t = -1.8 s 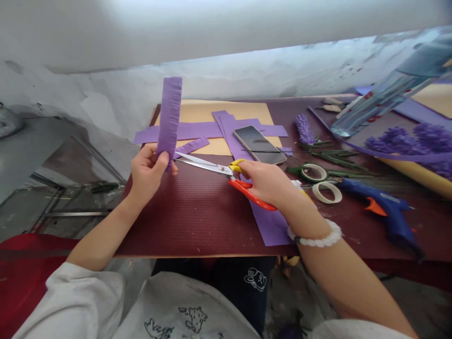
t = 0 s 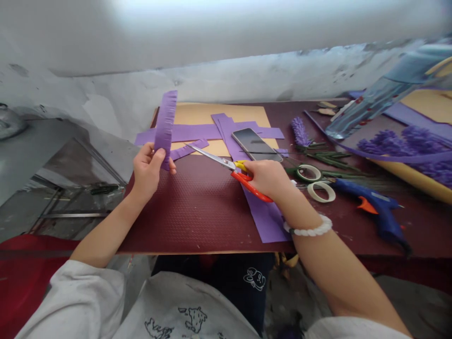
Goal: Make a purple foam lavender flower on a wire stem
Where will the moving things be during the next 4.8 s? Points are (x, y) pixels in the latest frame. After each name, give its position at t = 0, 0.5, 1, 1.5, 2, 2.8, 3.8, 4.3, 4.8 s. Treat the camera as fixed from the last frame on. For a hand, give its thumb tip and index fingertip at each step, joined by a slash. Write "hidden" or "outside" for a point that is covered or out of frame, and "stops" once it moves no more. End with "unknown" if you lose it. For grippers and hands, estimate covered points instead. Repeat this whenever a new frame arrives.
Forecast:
fringed purple foam strip: (165, 130) (212, 208) (205, 222) (174, 205) (170, 204) (202, 189) (199, 185) (198, 183) (200, 187)
red and yellow scissors: (236, 169) (235, 161) (236, 163) (236, 163) (234, 162) (244, 152) (243, 160) stops
left hand: (165, 149)/(164, 153) (208, 203)/(217, 206) (198, 223)/(209, 225) (177, 160)/(173, 153) (188, 159)/(191, 145) (207, 153)/(208, 129) (205, 171)/(204, 156) (205, 170)/(204, 158) (210, 202)/(202, 171)
right hand: (232, 174)/(244, 179) (241, 165)/(235, 157) (187, 181)/(190, 180) (177, 189)/(163, 182) (222, 159)/(224, 151) (234, 144)/(235, 137) (381, 223)/(393, 212) (377, 218)/(390, 215) unknown

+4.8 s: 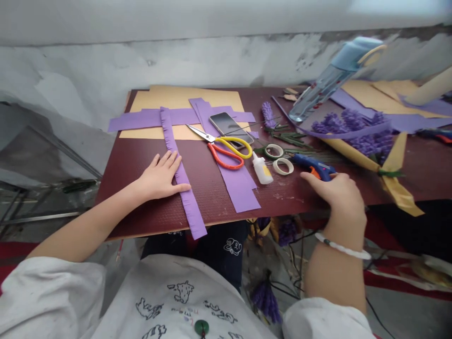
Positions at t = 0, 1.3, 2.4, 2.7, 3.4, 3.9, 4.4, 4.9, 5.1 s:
fringed purple foam strip: (179, 171) (167, 159) (167, 160) (167, 160) (168, 158) (171, 155) (171, 151) stops
left hand: (190, 184)/(180, 157) (187, 225)/(184, 196) (185, 223)/(184, 196) (164, 191)/(162, 169) (172, 115)/(167, 115) (173, 126)/(165, 112) (180, 229)/(184, 210) (185, 226)/(184, 211) (185, 227)/(186, 211)

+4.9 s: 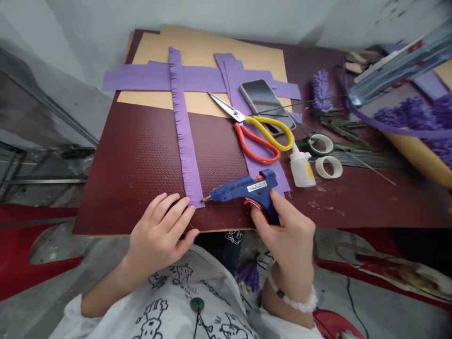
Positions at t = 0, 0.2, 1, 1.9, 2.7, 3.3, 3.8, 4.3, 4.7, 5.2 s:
blue hot glue gun: (251, 187) (253, 187) (253, 187) (257, 192) (257, 191) (270, 196) (276, 213) (268, 211) (259, 209) (255, 209)
left hand: (193, 226)/(195, 209) (194, 227)/(196, 209) (193, 226)/(196, 208) (193, 226)/(197, 209) (193, 226)/(198, 209) (193, 227)/(198, 209) (193, 227)/(196, 209) (188, 223)/(197, 206) (190, 217)/(196, 208) (188, 218)/(198, 207)
right hand: (256, 205)/(259, 191) (258, 205)/(260, 191) (248, 204)/(263, 195) (254, 208)/(267, 219) (254, 207)/(267, 220) (252, 215)/(268, 211) (252, 221)/(258, 219) (243, 223)/(248, 221) (242, 224)/(254, 225) (246, 218)/(256, 225)

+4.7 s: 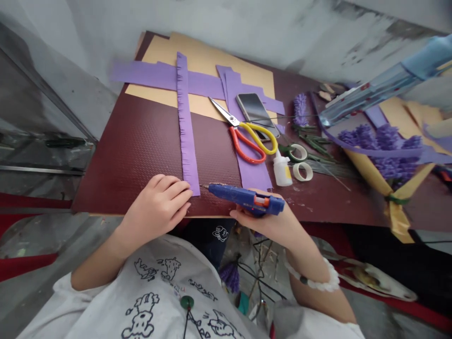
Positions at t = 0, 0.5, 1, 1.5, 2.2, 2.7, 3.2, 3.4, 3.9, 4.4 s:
right hand: (232, 211)/(242, 212) (236, 206)/(243, 213) (244, 210)/(253, 217) (235, 207)/(239, 212) (232, 211)/(243, 215) (242, 212)/(253, 217) (237, 210)/(245, 214) (231, 208)/(240, 213) (234, 210)/(236, 208) (234, 210)/(234, 207)

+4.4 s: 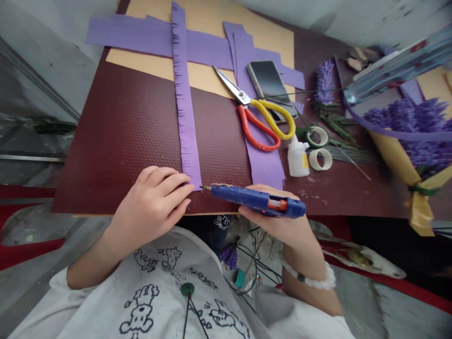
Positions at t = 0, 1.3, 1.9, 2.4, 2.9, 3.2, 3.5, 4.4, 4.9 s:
blue hot glue gun: (259, 201) (274, 205) (273, 200) (256, 195) (250, 196) (253, 197) (254, 197) (258, 196) (264, 188)
left hand: (184, 199)/(195, 191) (274, 203)/(272, 208) (274, 194)/(266, 195) (173, 194)/(189, 185) (180, 200)/(191, 190) stops
right hand: (239, 206)/(240, 202) (241, 206)/(248, 207) (243, 203)/(251, 207) (238, 203)/(245, 204) (241, 204)/(251, 209) (245, 205)/(255, 209) (246, 205)/(256, 211) (242, 204)/(253, 209) (242, 198)/(243, 197)

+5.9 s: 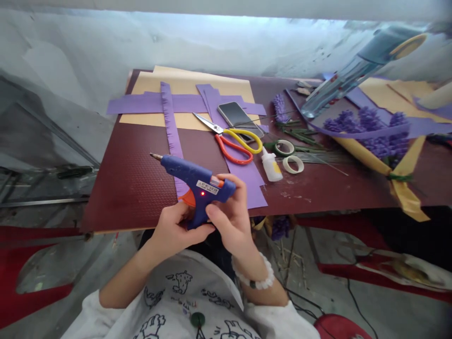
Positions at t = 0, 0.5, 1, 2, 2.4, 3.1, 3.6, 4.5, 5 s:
blue hot glue gun: (200, 184) (214, 196) (216, 193) (232, 197) (232, 197) (329, 170) (339, 172) (356, 174) (356, 174)
white tape roll: (293, 165) (293, 165) (293, 165) (293, 165) (293, 165) (293, 165) (293, 165) (289, 159) (275, 147)
left hand: (212, 225)/(203, 216) (216, 245)/(203, 232) (214, 242)/(194, 235) (182, 213)/(187, 205) (182, 215)/(187, 206) (181, 212)/(186, 206) stops
right hand: (211, 206)/(217, 178) (242, 215)/(233, 202) (243, 221)/(236, 191) (228, 207)/(238, 212) (233, 210)/(242, 213) (321, 181)/(327, 183) unknown

